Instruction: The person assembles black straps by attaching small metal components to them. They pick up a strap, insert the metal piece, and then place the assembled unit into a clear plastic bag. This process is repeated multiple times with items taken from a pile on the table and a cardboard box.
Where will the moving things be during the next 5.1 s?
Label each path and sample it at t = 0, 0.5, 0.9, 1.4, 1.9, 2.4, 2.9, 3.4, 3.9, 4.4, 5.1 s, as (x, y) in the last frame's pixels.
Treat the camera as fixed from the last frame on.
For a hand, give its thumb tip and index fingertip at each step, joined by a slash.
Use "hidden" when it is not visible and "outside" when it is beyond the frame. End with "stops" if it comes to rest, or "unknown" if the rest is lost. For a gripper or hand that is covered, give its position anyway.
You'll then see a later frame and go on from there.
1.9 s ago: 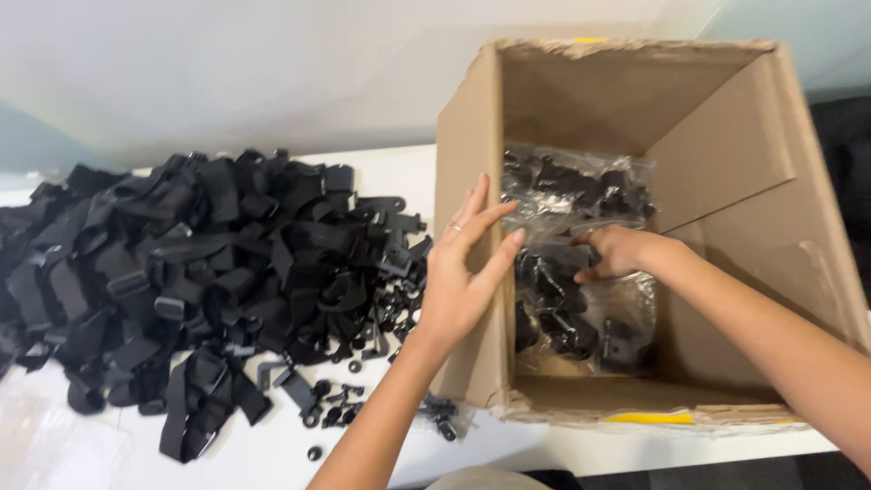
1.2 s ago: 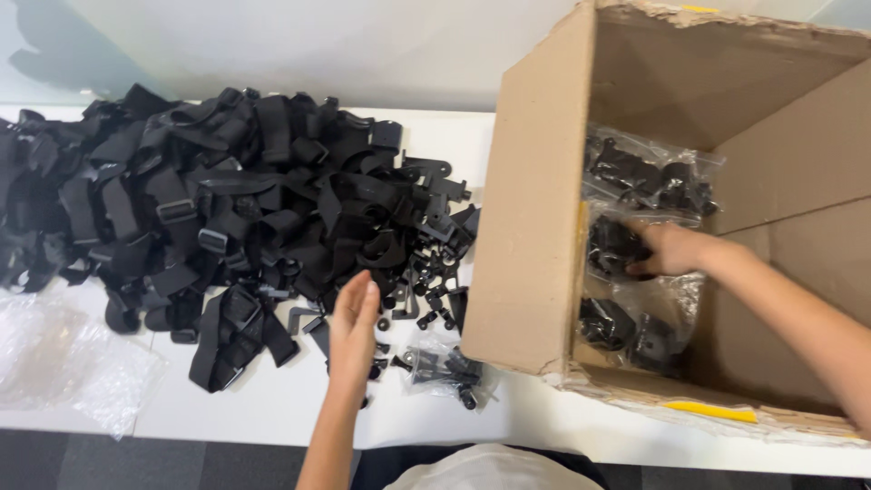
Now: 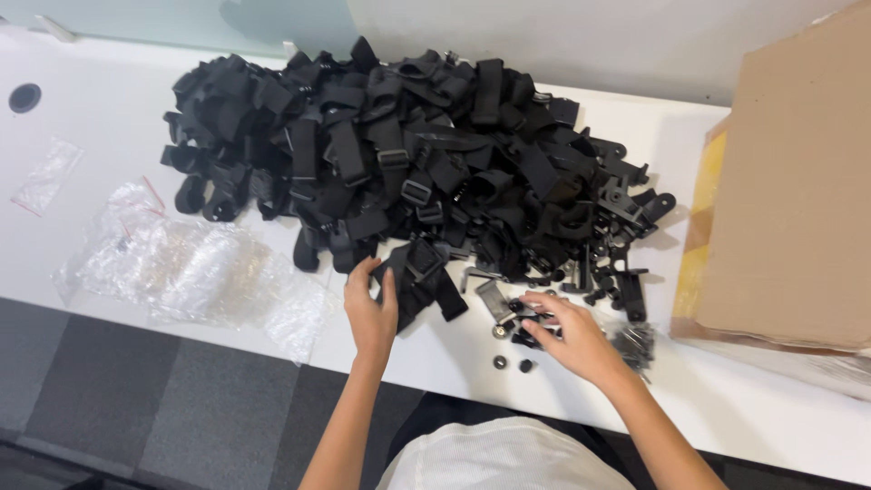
black head strap with mount: hidden (360, 145) (392, 163) (435, 223) (447, 258) (465, 285) stops
black thumb screw: hidden hidden hidden hidden (538, 329) (554, 328) (567, 308) (483, 287) (494, 294) (511, 282) (502, 285)
left hand: (388, 272)/(376, 261) (376, 151)/(340, 146) (400, 188)/(399, 176) (417, 250)/(422, 243) (441, 249)/(464, 273) (453, 280)/(467, 294) (442, 270)/(456, 294) (445, 270)/(453, 290) (459, 269)/(454, 307) (470, 270)/(455, 305) (469, 272)/(465, 303)
right hand: (522, 323)/(522, 296) (479, 238)/(487, 207) (458, 209)/(456, 205) (426, 213)/(439, 183) (552, 270)/(556, 253) (566, 334)/(561, 321) (579, 321)/(568, 304) (507, 294)/(500, 277) (507, 300)/(508, 290) (521, 286)/(526, 260) (514, 293)/(517, 278)

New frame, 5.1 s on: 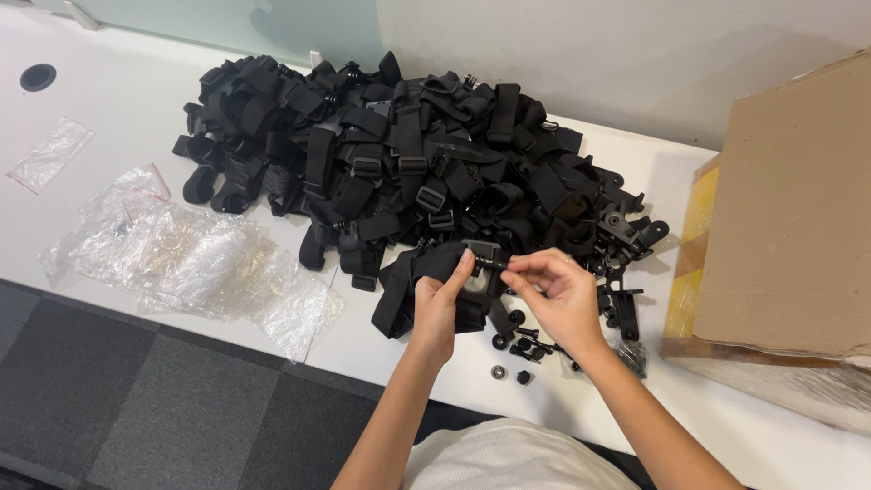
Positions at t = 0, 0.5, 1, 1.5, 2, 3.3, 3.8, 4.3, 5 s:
black head strap with mount: (463, 275) (462, 279) (463, 277) (466, 271) (470, 269) (473, 268) (478, 262) stops
black thumb screw: (499, 265) (496, 264) (500, 262) (506, 257) (509, 258) (518, 264) (525, 263) stops
left hand: (467, 255)/(459, 288) (467, 254)/(473, 275) (461, 250)/(473, 272) (475, 249)/(480, 259) (481, 251)/(479, 278) (485, 251)/(487, 273) (492, 248)/(497, 263) (495, 247)/(493, 278) (495, 246)/(491, 276)
right hand: (509, 278)/(512, 264) (506, 276)/(509, 264) (508, 279)/(511, 266) (520, 269)/(525, 256) (523, 271)/(518, 257) (546, 259)/(533, 251) (550, 263)/(547, 255) (554, 256)/(550, 248) (553, 264)/(557, 248)

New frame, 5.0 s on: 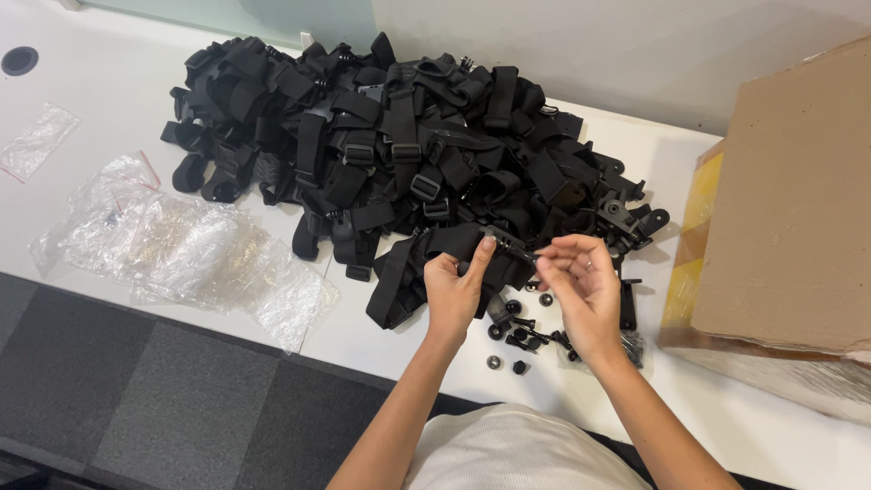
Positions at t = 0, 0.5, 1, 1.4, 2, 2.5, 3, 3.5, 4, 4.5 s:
black head strap with mount: (478, 257) (485, 258) (474, 258) (448, 268) (396, 266) (466, 295) (450, 300) (445, 290) (453, 287) (426, 281)
black thumb screw: (527, 256) (531, 261) (523, 266) (484, 276) hidden hidden hidden hidden hidden hidden
left hand: (490, 240)/(487, 271) (497, 243)/(501, 251) (485, 246)/(486, 260) (456, 251)/(459, 260) (425, 288)/(420, 277) (422, 333)/(431, 303) (406, 265)/(443, 279) (421, 267)/(430, 260) (425, 292)/(444, 261) (416, 270)/(411, 237)
right hand: (549, 259)/(554, 242) (561, 255)/(538, 261) (523, 274)/(523, 283) (497, 279)/(491, 307) (451, 274)/(432, 259) (518, 256)/(465, 253) (470, 249)/(432, 264) (447, 305)/(456, 267) (470, 290)/(458, 287) (440, 284)/(450, 261)

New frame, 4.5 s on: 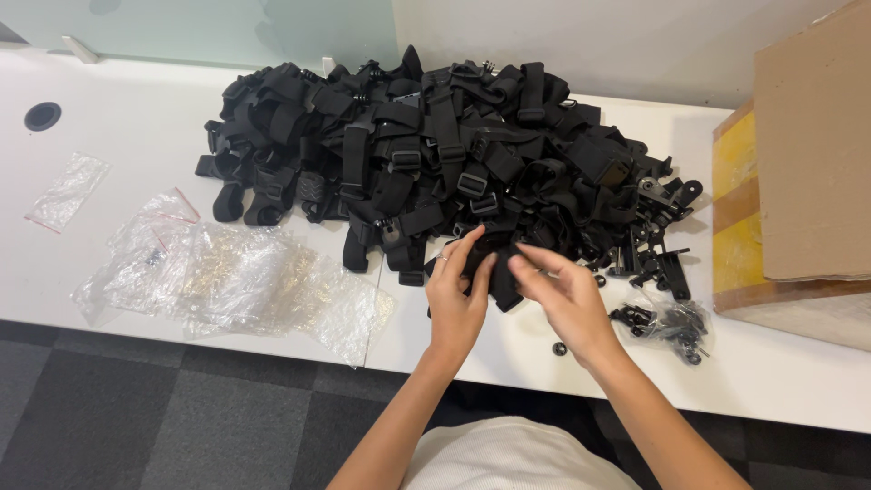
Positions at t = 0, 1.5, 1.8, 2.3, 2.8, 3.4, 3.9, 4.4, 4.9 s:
black head strap with mount: (501, 268) (504, 284) (501, 299) (498, 309) (491, 313) (481, 315) (485, 313) (514, 284) (522, 303)
clear zip bag: (350, 318) (354, 305) (356, 296) (406, 275) (413, 267) (389, 312) (423, 289) (472, 282) (441, 276)
left hand: (491, 258)/(482, 227) (387, 329)/(376, 315) (387, 306)/(385, 302) (376, 265)/(397, 259) (360, 260)/(382, 246) (403, 279)/(436, 276) (437, 274)/(467, 257) (445, 286)/(443, 247) (426, 264)/(393, 232)
right hand: (519, 268)/(517, 248) (513, 261)/(496, 272) (500, 263)/(490, 276) (483, 274)/(467, 278) (472, 290)/(464, 289) (456, 296)/(457, 293) (469, 284)/(464, 283) (497, 267)/(503, 267) (497, 279)/(492, 277)

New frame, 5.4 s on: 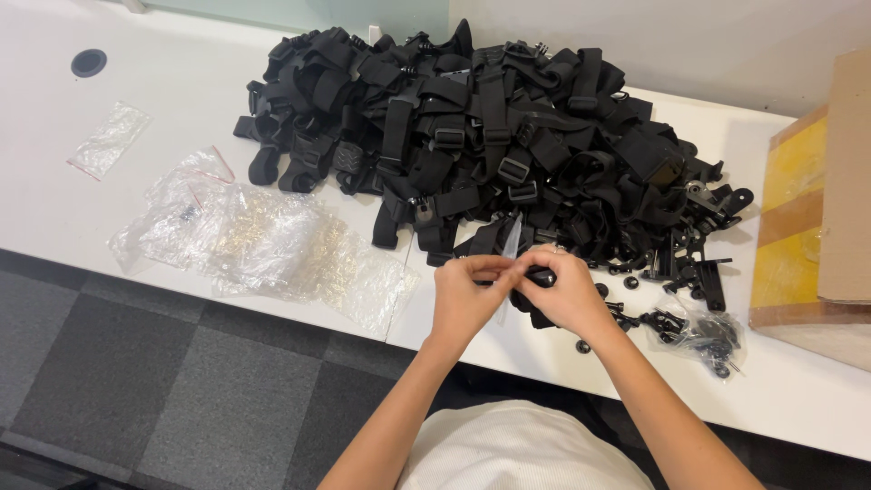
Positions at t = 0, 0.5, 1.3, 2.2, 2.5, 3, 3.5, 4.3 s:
black head strap with mount: (539, 290) (539, 295) (543, 293) (554, 279) (580, 254) (522, 278) (525, 289) (516, 290)
clear zip bag: (506, 265) (499, 264) (494, 263) (504, 268) (513, 285) (503, 292) (490, 273) (494, 279)
left hand: (521, 268)/(511, 263) (508, 261)/(501, 259) (503, 266)/(469, 266) (471, 270)/(491, 243) (482, 284)/(501, 254) (486, 286)/(503, 249) (501, 306)/(509, 257) (504, 307)/(502, 254)
right hand: (511, 278)/(518, 271) (509, 279)/(513, 273) (517, 274)/(523, 272) (540, 265)/(547, 262) (572, 220)/(576, 216) (530, 267)/(534, 250) (511, 286)/(536, 261) (511, 303)/(518, 276)

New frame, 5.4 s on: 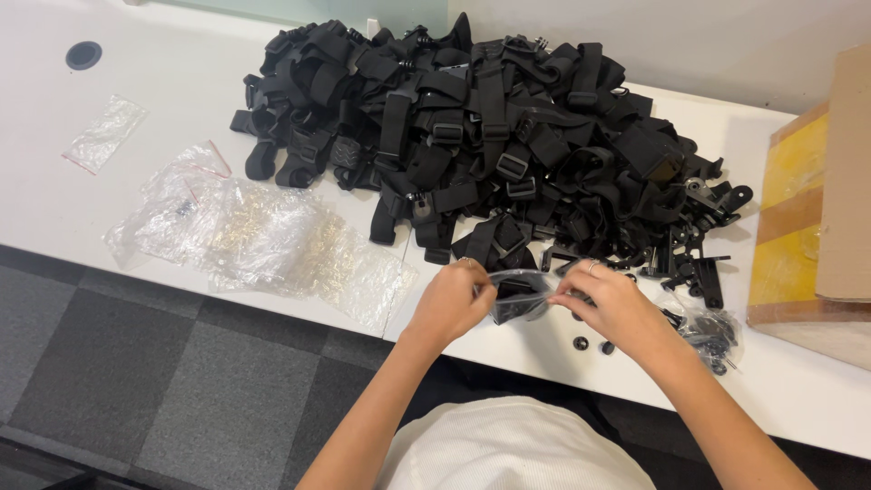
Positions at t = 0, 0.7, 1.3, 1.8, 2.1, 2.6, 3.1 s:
black head strap with mount: (519, 301) (536, 304) (532, 301) (525, 305) (530, 305) (525, 309) (520, 312)
clear zip bag: (519, 294) (538, 302) (533, 298) (525, 303) (529, 302) (524, 306) (520, 309)
left hand: (487, 290)/(486, 291) (509, 299)/(511, 287) (502, 285)/(496, 263) (502, 288)/(503, 284) (506, 291)/(506, 286) stops
right hand: (553, 304)/(563, 294) (589, 304)/(590, 299) (576, 302)/(575, 298) (559, 302)/(562, 293) (556, 298)/(560, 293) (546, 300)/(551, 297) (534, 302)/(539, 295)

